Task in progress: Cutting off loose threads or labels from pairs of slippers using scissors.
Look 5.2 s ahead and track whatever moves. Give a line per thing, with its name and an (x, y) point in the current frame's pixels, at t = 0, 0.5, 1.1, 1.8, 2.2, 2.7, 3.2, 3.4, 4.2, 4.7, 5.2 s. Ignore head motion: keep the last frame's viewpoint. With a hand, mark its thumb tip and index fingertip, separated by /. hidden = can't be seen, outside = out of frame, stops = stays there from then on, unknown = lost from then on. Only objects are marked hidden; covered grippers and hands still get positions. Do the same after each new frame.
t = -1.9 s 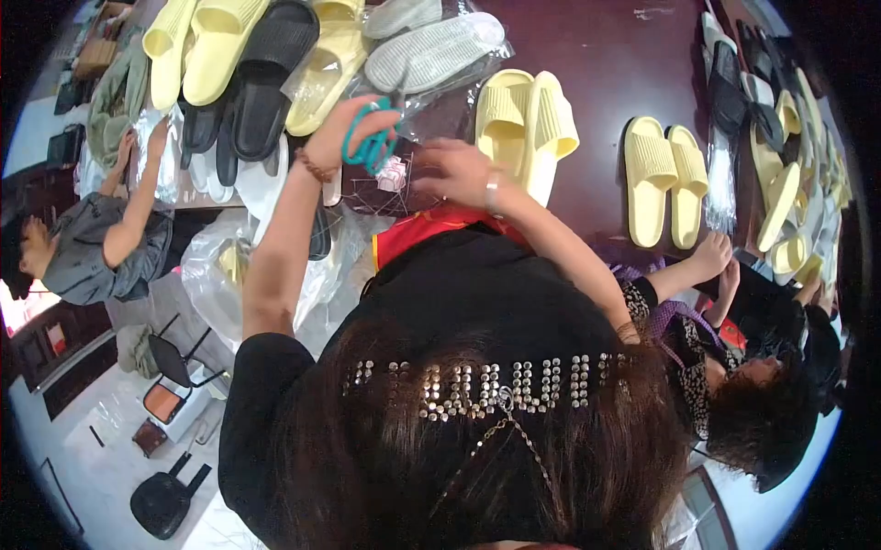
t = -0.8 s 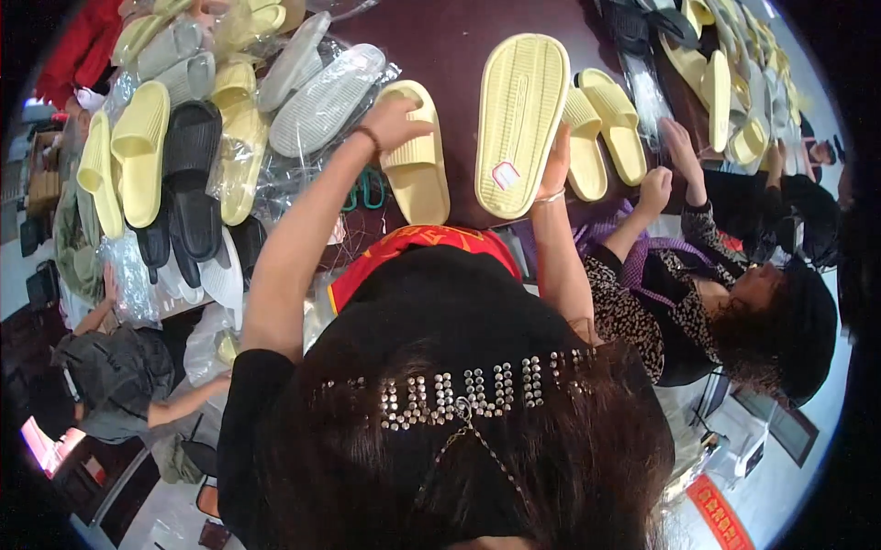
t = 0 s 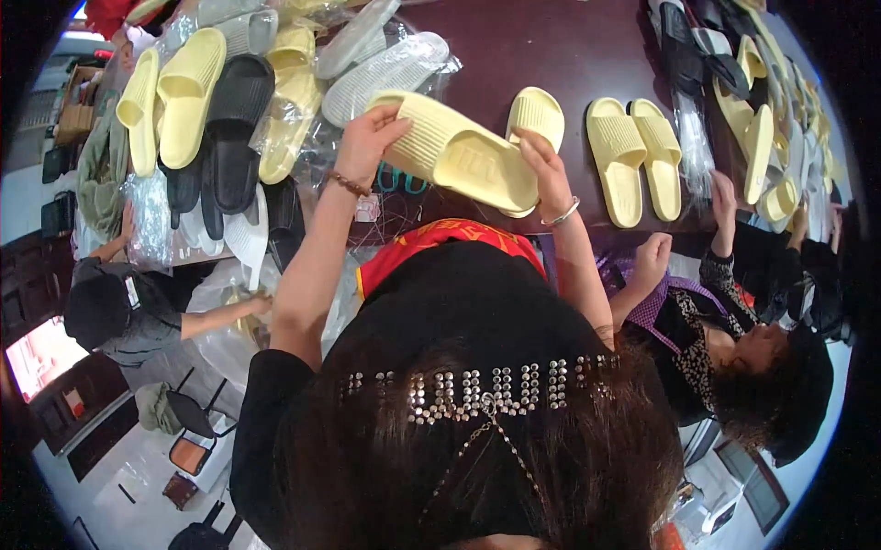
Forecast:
yellow ribbed slipper: (454, 151) (454, 152) (442, 177) (465, 171) (465, 162) (508, 131) (538, 95) (579, 81) stops
yellow ribbed slipper: (534, 131) (534, 131) (534, 131) (528, 139) (546, 138) (567, 97) (559, 63) (600, 55) stops
yellow ribbed slipper: (139, 110) (139, 110) (139, 110) (139, 110) (139, 110) (139, 110) (139, 110) (139, 110) (139, 114) (146, 87) (450, 79)
yellow ribbed slipper: (190, 96) (190, 96) (190, 96) (190, 96) (190, 96) (190, 96) (190, 96) (190, 96) (200, 91) (198, 75) (521, 126)
left hand: (407, 123)/(410, 106) (415, 148)/(415, 109) (405, 175)/(406, 166) (438, 173)/(439, 167) (440, 162)/(442, 154) (470, 135)/(476, 128) (485, 161)/(499, 156) (425, 164)/(435, 155) (178, 95)/(146, 105) (166, 85)/(156, 89) (484, 106)/(469, 102)
right hand: (528, 141)/(514, 134) (540, 148)/(527, 149) (553, 136)/(545, 137) (543, 132)/(548, 127) (592, 112)/(578, 100) (579, 119)/(566, 106) (550, 96)/(577, 94) (597, 87)/(611, 86) (538, 148)/(539, 137) (529, 159)/(530, 149) (521, 152)/(539, 121)

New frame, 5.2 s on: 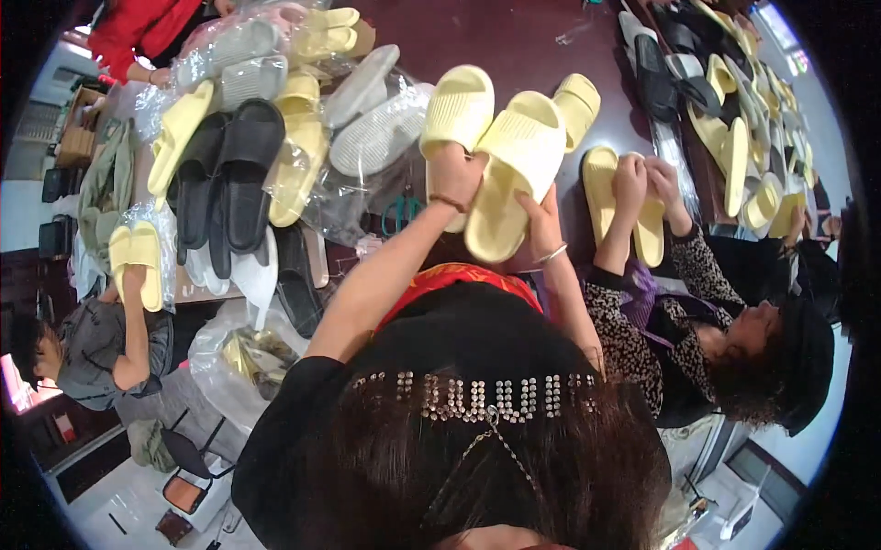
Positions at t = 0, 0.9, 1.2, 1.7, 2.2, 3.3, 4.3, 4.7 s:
teal-handled scissors: (403, 210) (409, 207) (408, 236) (470, 207) (388, 157) (426, 215) (418, 215) (418, 215)
yellow ribbed slipper: (454, 131) (469, 186) (469, 186) (469, 186) (469, 186) (542, 162) (596, 186) (595, 181)
yellow ribbed slipper: (516, 172) (545, 189) (547, 187) (535, 183) (538, 195) (573, 146) (530, 164) (525, 159)
left hand: (483, 155)/(469, 151) (409, 215)/(392, 199) (418, 233)/(422, 220) (477, 217)/(477, 210) (405, 157)/(404, 146) (426, 200)/(420, 186) (480, 202)/(476, 183) (506, 208)/(501, 190)
right hand: (517, 195)/(532, 167) (509, 203)/(508, 193) (507, 199)/(509, 197) (521, 200)/(523, 197) (408, 266)/(402, 253) (543, 149)/(538, 136) (585, 192)/(560, 169) (580, 192)/(560, 166)

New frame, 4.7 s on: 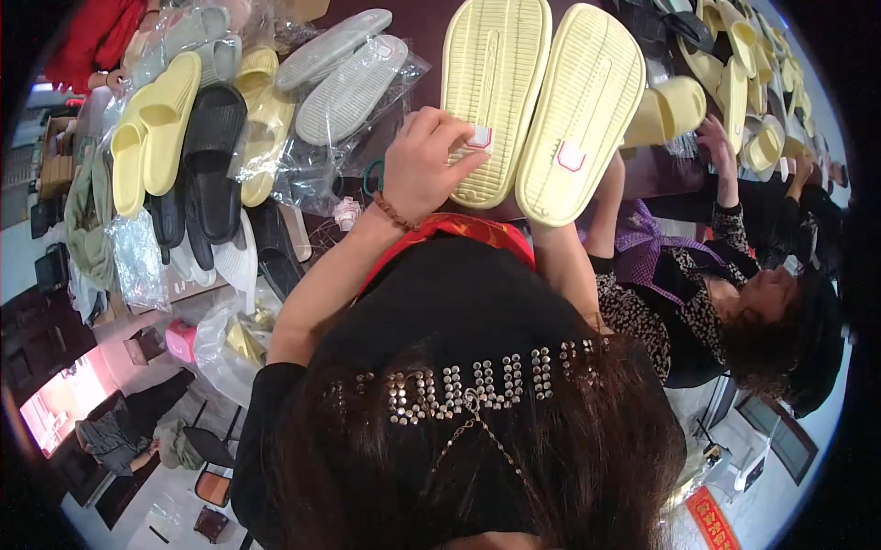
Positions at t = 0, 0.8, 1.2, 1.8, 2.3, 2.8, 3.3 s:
yellow ribbed slipper: (581, 115) (585, 112) (587, 111) (584, 110) (571, 112) (565, 129) (557, 125)
yellow ribbed slipper: (494, 96) (494, 93) (502, 88) (499, 90) (491, 106) (482, 118) (482, 98)
red-bordered white sticker: (479, 136) (480, 132) (475, 127) (391, 152) hidden hidden hidden
red-bordered white sticker: (570, 157) (571, 158) (573, 158) (576, 153) (569, 153) (549, 171) (534, 174)
left hand: (476, 153)/(468, 133) (481, 144)/(476, 133) (465, 131)/(466, 125) (368, 161)/(376, 154) (349, 224)/(345, 214) (420, 195)/(422, 183) (528, 177)/(524, 162)
right hand: (564, 128)/(538, 101) (560, 143)/(545, 117) (574, 128)/(551, 107) (689, 209)/(682, 198) (607, 126)/(616, 135) (546, 140)/(526, 115) (523, 156)/(512, 133)

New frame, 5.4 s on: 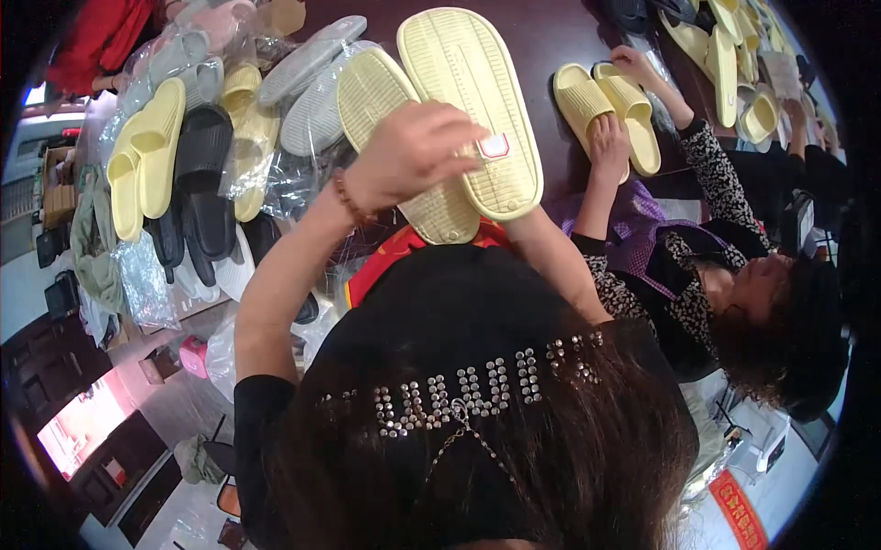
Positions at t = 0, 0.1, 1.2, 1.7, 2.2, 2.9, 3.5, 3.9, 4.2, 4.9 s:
yellow ribbed slipper: (472, 110) (466, 112) (485, 94) (467, 132) (449, 144) (405, 186) (402, 163) (452, 101) (554, 32) (529, 29)
yellow ribbed slipper: (392, 131) (385, 135) (450, 103) (505, 97) (503, 106) (462, 130) (444, 107) (497, 60) (589, 35) (575, 27)
red-bordered white sticker: (493, 146) (493, 148) (333, 230) hidden hidden hidden hidden hidden hidden hidden
left hand: (477, 135)/(481, 120) (479, 160)/(487, 144) (331, 228)/(328, 222) (358, 197)/(362, 186) (447, 122)/(446, 95) (353, 198)/(349, 173) (383, 181)/(365, 165) (389, 145)/(387, 130) (385, 186)/(389, 172) (149, 168)/(137, 174)
right hand: (466, 139)/(462, 107) (463, 144)/(459, 113) (568, 109)/(597, 77) (527, 116)/(530, 99) (483, 129)/(491, 111) (494, 162)/(513, 147) (445, 166)/(454, 149) (487, 111)/(495, 102) (563, 57)/(568, 60) (536, 82)/(536, 75)

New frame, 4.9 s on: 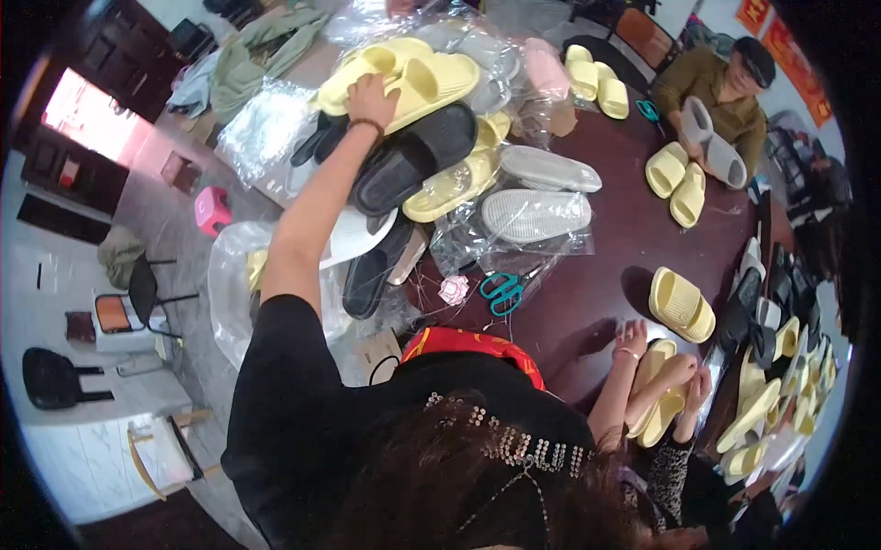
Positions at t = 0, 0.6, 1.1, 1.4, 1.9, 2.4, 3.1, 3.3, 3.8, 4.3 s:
teal-handled scissors: (507, 289) (507, 289) (507, 289) (510, 293) (509, 298) (490, 303) (490, 299) (490, 298) (491, 294) (495, 292)
yellow ribbed slipper: (361, 77) (475, 67) (564, 296) (559, 299) (559, 299) (558, 298) (629, 336) (632, 340) (602, 311) (560, 314)
yellow ribbed slipper: (427, 89) (536, 113) (596, 327) (592, 327) (596, 324) (595, 326) (593, 296) (595, 294) (618, 322) (597, 337)
left hand: (400, 89)/(385, 78) (481, 89)/(476, 91) (572, 308)/(578, 298) (507, 288)/(514, 281) (505, 293)/(513, 273) (500, 307)/(503, 304) (497, 311)/(505, 284) unknown
right hand: (639, 327)/(643, 322) (599, 350)/(603, 340) (609, 324)/(627, 318) (601, 327)/(612, 322) (561, 329)/(569, 326) (562, 320)/(583, 317) (603, 329)/(617, 333) (594, 336)/(604, 336) (617, 315)/(619, 306) (570, 342)/(586, 337)

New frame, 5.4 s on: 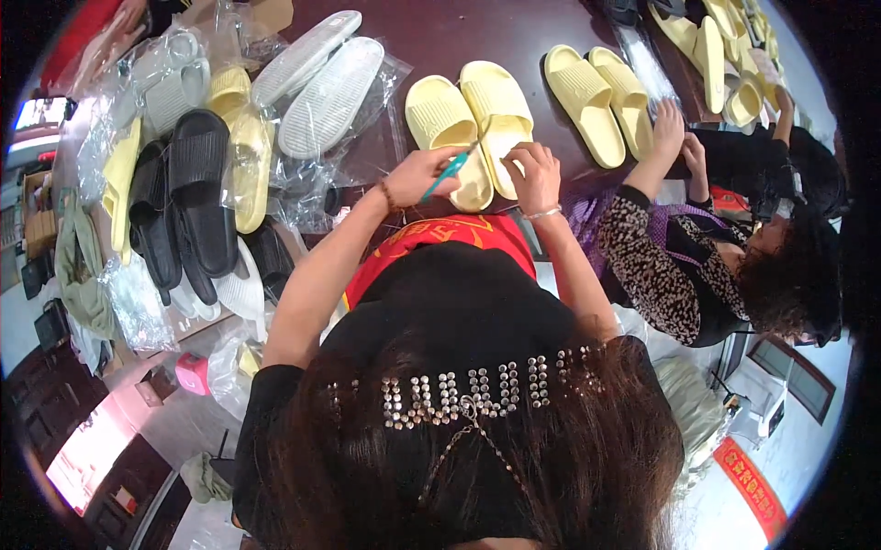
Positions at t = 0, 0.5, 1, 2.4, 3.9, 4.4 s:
teal-handled scissors: (453, 169) (314, 152) (333, 161) (393, 197) (397, 216) hidden
yellow ribbed slipper: (447, 137) (447, 137) (447, 137) (484, 24) (352, 191) (403, 126)
yellow ribbed slipper: (501, 124) (500, 129) (500, 129) outside (465, 102) (436, 57)
left hand: (458, 187)/(470, 159) (331, 164)/(317, 129) (350, 169)/(339, 132) (403, 212)/(392, 187) (289, 239)/(287, 197) (385, 173)/(354, 140)
right hand: (509, 163)/(512, 159) (338, 290)/(337, 276) (354, 290)/(349, 282) (506, 11)/(516, 12) (471, 152)/(474, 138) (427, 148)/(437, 122)

